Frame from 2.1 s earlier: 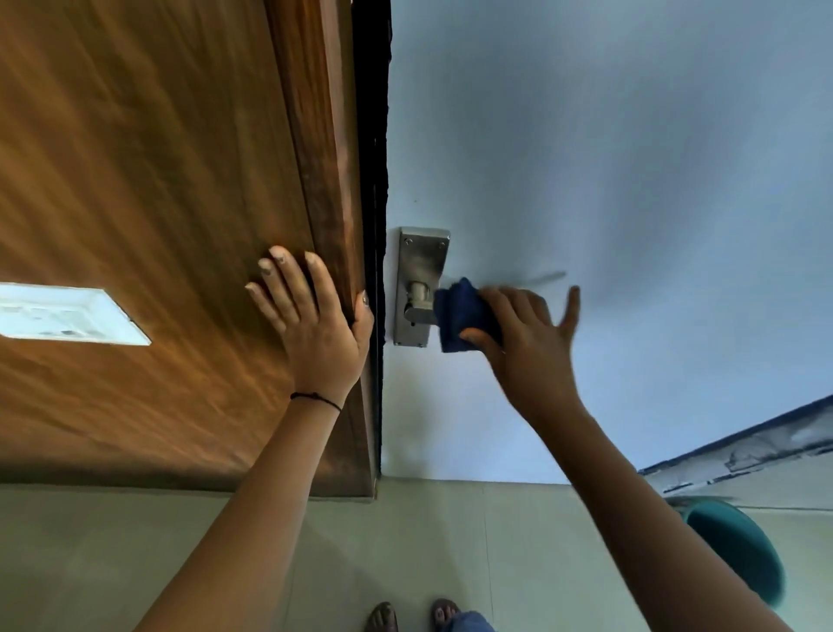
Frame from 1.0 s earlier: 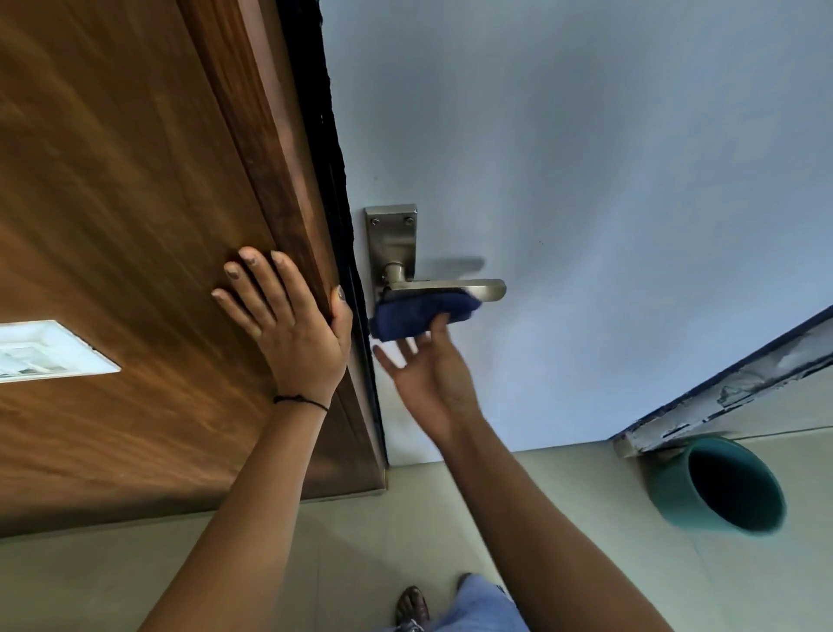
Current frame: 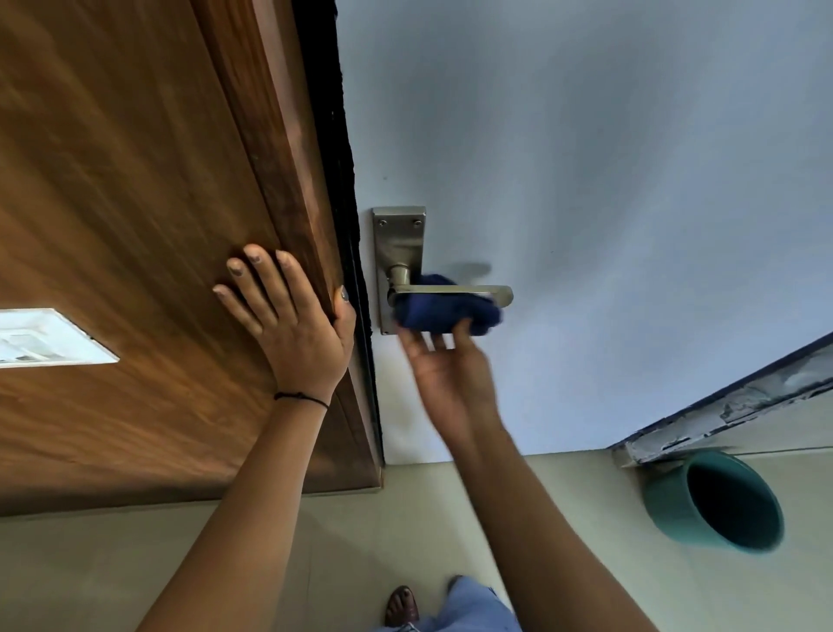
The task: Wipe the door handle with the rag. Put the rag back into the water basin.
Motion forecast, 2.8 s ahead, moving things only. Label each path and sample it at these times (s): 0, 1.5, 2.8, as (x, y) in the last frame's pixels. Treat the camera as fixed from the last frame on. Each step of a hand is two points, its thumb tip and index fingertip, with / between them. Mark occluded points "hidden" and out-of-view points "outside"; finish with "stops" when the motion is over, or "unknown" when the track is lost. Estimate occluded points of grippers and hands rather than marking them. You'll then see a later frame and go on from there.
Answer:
dark blue rag: (444, 308) (505, 295) outside
left hand: (333, 281)/(276, 246) (332, 282)/(270, 244) outside
right hand: (456, 312)/(433, 294) (519, 330)/(503, 292) outside

